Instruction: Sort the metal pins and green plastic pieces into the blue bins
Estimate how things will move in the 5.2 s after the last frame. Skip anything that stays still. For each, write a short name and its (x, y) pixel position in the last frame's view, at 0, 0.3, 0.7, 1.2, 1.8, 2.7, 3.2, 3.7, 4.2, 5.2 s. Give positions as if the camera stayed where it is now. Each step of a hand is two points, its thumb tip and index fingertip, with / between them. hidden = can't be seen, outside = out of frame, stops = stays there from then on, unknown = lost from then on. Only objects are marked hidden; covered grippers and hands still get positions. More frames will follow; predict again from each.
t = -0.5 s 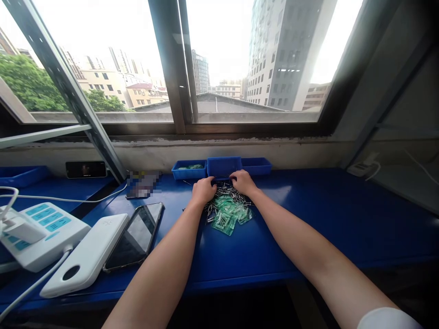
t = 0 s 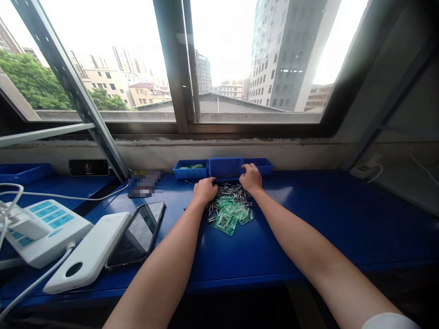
left hand: (215, 186)/(215, 179) (215, 186)/(215, 178) (216, 186)/(211, 170) (216, 186)/(212, 171) (218, 185)/(211, 170) (216, 182)/(210, 169) (211, 179)/(211, 172) (216, 184)/(217, 182) (225, 180)/(226, 179) (213, 184)/(206, 182)
right hand: (246, 175)/(241, 168) (245, 177)/(242, 173) (242, 177)/(239, 177) (240, 177)/(239, 176) (239, 178)/(239, 170) (237, 179)/(239, 166) (236, 179)/(237, 166) (226, 182)/(223, 180) (227, 177)/(225, 177) (233, 177)/(233, 165)

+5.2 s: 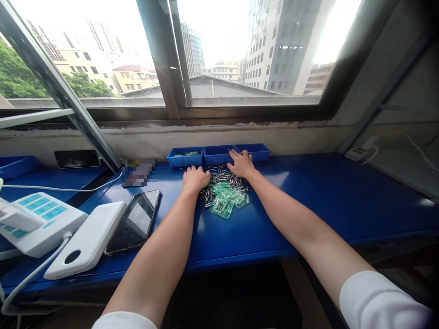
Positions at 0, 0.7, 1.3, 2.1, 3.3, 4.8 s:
metal pin: hidden hidden hidden (222, 164) (227, 151) hidden
left hand: (208, 171)/(201, 170) (217, 172)/(218, 171) (219, 174)/(219, 174) (220, 167)/(222, 167) (216, 163)/(212, 155) (217, 172)/(219, 171)
right hand: (228, 163)/(229, 152) (226, 167)/(224, 167) (224, 172)/(223, 174) (219, 167)/(221, 169) (233, 156)/(230, 151) (222, 172)/(225, 173)

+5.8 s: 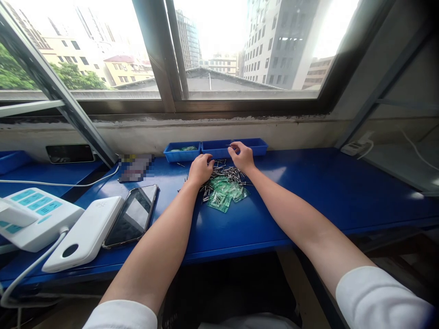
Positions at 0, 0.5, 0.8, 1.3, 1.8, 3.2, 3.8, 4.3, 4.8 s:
left hand: (212, 161)/(213, 156) (210, 167)/(213, 166) (212, 167)/(213, 169) (211, 168)/(213, 168) (211, 168)/(215, 168) (220, 165)/(220, 166) (219, 162)/(219, 164) (210, 157)/(209, 155) (209, 162)/(209, 162)
right hand: (229, 148)/(229, 147) (239, 158)/(244, 148) (233, 154)/(232, 150) (222, 168)/(223, 169) (220, 168)/(220, 166) (219, 157)/(224, 159) (219, 160)/(221, 157) (227, 156)/(225, 145) (225, 158)/(228, 146)

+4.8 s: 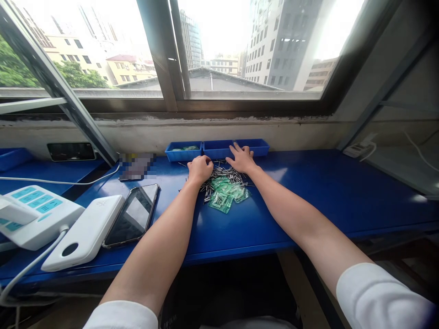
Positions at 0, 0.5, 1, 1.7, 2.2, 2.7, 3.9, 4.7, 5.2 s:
left hand: (211, 162)/(211, 162) (213, 167)/(216, 168) (216, 167)/(218, 166) (218, 161)/(219, 167) (211, 162)/(215, 163) (214, 167)/(216, 168) (216, 168)/(216, 169) (216, 159)/(215, 151) (207, 164)/(209, 154)
right hand: (227, 158)/(230, 146) (224, 169)/(225, 170) (223, 166)/(224, 169) (222, 161)/(222, 160) (241, 151)/(241, 142) (242, 158)/(246, 146) (220, 169)/(220, 170) (225, 155)/(222, 155) (244, 151)/(250, 140)

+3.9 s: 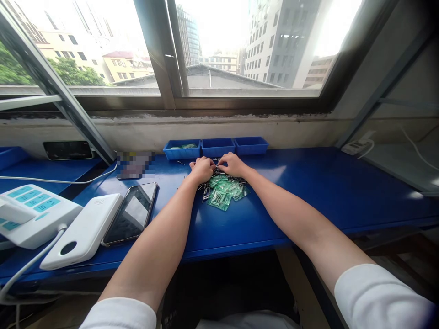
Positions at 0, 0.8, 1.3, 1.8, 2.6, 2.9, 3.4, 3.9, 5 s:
left hand: (214, 166)/(214, 167) (215, 157)/(213, 149) (205, 162)/(208, 152) (209, 163)/(211, 160) (211, 164)/(213, 163) (213, 164)/(214, 162) (218, 161)/(220, 161) (217, 159)/(218, 161) (214, 165)/(214, 164)
right hand: (218, 167)/(218, 168) (223, 153)/(221, 153) (242, 149)/(248, 138) (238, 150)/(236, 148) (229, 167)/(228, 168) (226, 164)/(226, 166) (223, 153)/(229, 162) (221, 153)/(222, 157) (235, 153)/(233, 154)

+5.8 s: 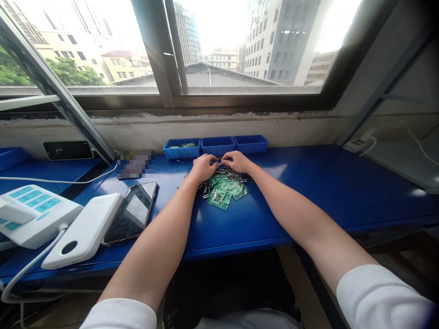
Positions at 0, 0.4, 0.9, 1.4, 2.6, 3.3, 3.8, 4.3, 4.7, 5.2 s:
right hand: (222, 162)/(221, 164) (217, 158)/(221, 158) (221, 156)/(221, 157) (240, 147)/(238, 138) (222, 168)/(221, 170) (219, 169)/(221, 171) (220, 158)/(222, 165) (221, 149)/(224, 159) (227, 146)/(225, 148) (240, 152)/(242, 141)

